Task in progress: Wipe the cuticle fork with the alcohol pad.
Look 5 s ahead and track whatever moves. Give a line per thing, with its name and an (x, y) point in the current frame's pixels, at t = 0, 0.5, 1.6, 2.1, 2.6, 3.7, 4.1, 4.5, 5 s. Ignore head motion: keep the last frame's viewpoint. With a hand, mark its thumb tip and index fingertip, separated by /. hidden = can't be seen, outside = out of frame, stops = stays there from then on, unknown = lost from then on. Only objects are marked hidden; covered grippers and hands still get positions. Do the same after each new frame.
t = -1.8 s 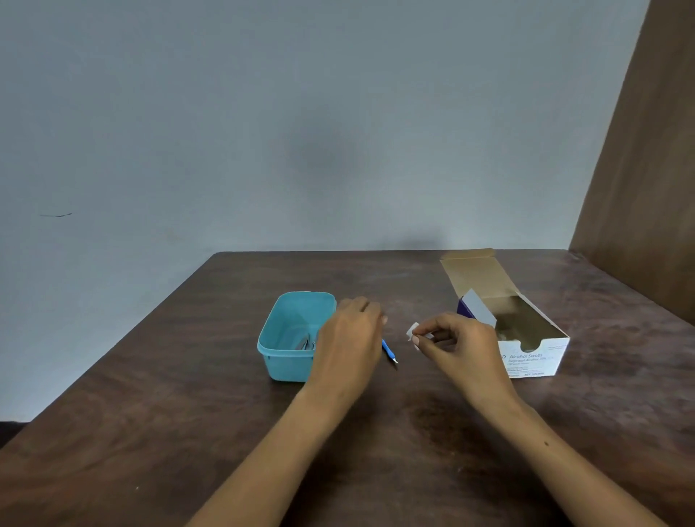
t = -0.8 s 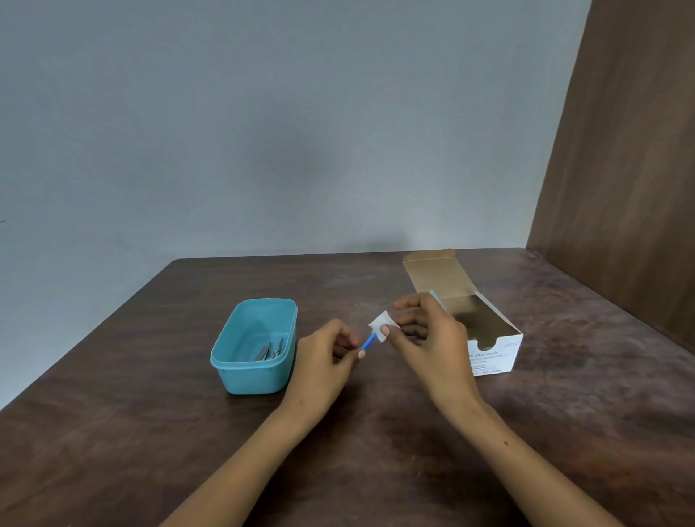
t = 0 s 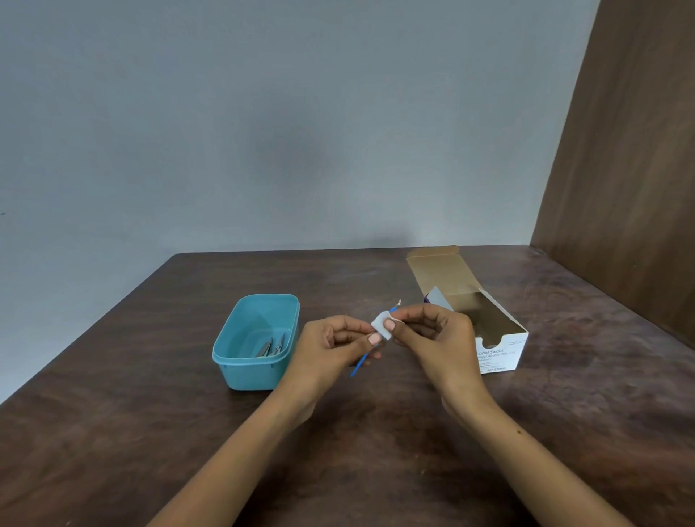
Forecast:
blue cuticle fork: (376, 339) (381, 318) (364, 325) (382, 327) (382, 321) (380, 320) (380, 321) (381, 320) (379, 325)
white alcohol pad: (383, 325) (394, 308) (369, 333) (382, 314) (384, 311) (384, 312) (394, 305) (385, 310) (391, 310)
left hand: (376, 339)/(377, 332) (364, 334)/(368, 333) (356, 304)/(360, 325) (382, 351)/(381, 348) (370, 335)/(381, 344) (368, 332)/(379, 349) (365, 331)/(373, 347) (366, 329)/(376, 347) (364, 337)/(371, 350)
right hand: (386, 323)/(390, 317) (399, 306)/(403, 302) (373, 337)/(390, 331) (384, 320)/(413, 312) (391, 319)/(414, 303) (392, 319)/(411, 302) (400, 312)/(424, 297) (388, 315)/(418, 295) (393, 319)/(417, 298)

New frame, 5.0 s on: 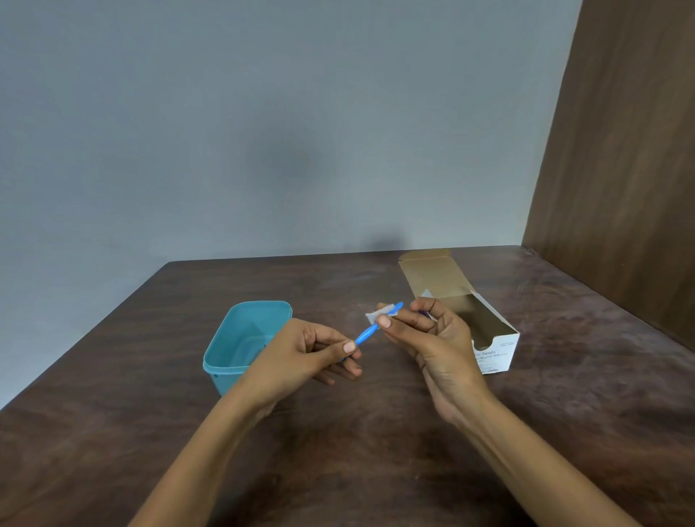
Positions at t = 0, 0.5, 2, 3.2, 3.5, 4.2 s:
blue cuticle fork: (370, 330) (371, 326) (377, 327) (386, 311) (384, 317) (385, 318)
white alcohol pad: (381, 315) (392, 307) (386, 312) (376, 316) (388, 310) (396, 305)
left hand: (356, 343)/(363, 355) (353, 340)/(358, 343) (369, 335)/(376, 359) (366, 328)/(377, 349) (368, 319)/(374, 356) (364, 323)/(365, 358)
right hand: (383, 324)/(407, 302) (395, 308)/(415, 297) (389, 317)/(403, 301) (376, 324)/(384, 304) (393, 310)/(413, 293) (403, 306)/(420, 288)

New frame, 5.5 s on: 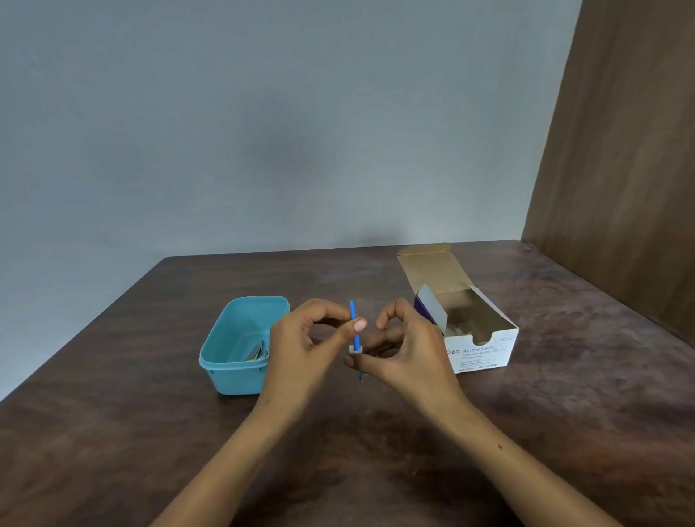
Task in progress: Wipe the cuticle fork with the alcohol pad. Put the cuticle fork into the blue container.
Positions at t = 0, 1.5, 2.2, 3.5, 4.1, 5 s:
blue cuticle fork: (356, 340) (358, 342) (353, 333) (334, 314) (326, 312) (286, 305)
white alcohol pad: (355, 351) (362, 351) (361, 355) (364, 345) (359, 334) (357, 339)
left hand: (362, 322)/(359, 321) (347, 309)/(359, 314) (354, 321)/(356, 317) (338, 309)/(340, 299) (332, 304)/(330, 301) (301, 293)/(290, 286)
right hand: (345, 358)/(374, 327) (355, 345)/(362, 323) (352, 350)/(382, 332) (360, 344)/(388, 333) (353, 347)/(367, 331) (355, 344)/(360, 339)

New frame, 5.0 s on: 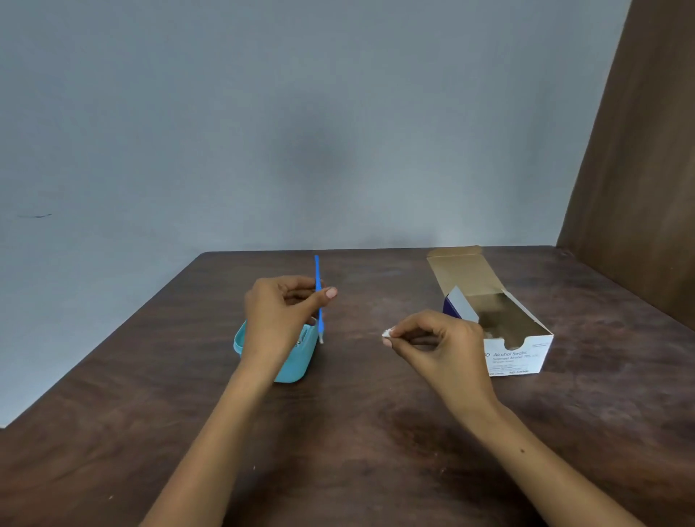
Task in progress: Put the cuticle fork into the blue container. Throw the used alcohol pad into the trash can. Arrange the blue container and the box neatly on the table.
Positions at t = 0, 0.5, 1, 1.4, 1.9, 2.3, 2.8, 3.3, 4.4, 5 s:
white alcohol pad: (388, 335) (384, 338) (393, 331) (395, 334) (460, 386) outside outside hidden hidden hidden
left hand: (334, 288)/(323, 281) (299, 298)/(292, 321) (354, 308)/(355, 310) (368, 316)/(370, 316) (410, 350)/(415, 347) outside outside outside (415, 417)/(426, 389) (295, 359)/(304, 310)
right hand: (385, 340)/(390, 335) (381, 344)/(386, 338) (392, 330)/(396, 320) (397, 327)/(397, 324) (461, 379)/(460, 377) outside outside outside (507, 418)/(509, 422) (459, 364)/(461, 317)

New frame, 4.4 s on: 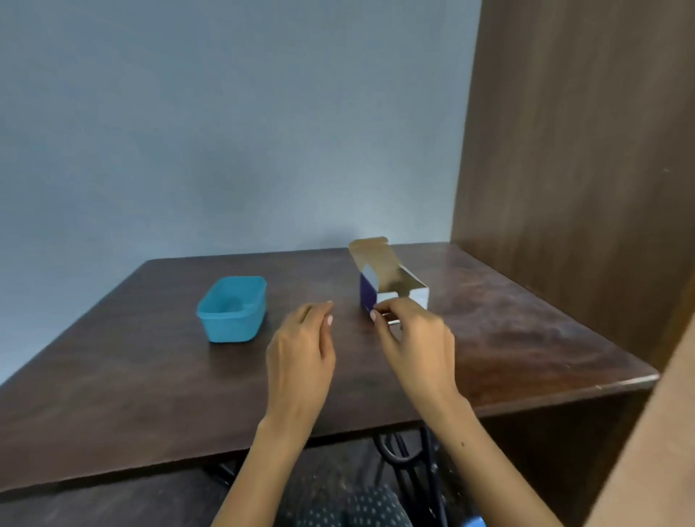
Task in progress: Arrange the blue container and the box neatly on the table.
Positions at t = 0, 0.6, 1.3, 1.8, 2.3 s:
blue plastic container: (232, 310) (226, 303) (249, 303) stops
open alcohol swab box: (393, 289) (384, 285) (376, 291) stops
left hand: (325, 323)/(332, 306) (243, 316)/(248, 280) (264, 328)/(280, 322) (271, 333)/(284, 322) (288, 303)/(286, 276)
right hand: (378, 314)/(379, 317) (363, 309)/(363, 278) (356, 299)/(344, 289) (352, 296)/(351, 270) (349, 291)/(354, 271)

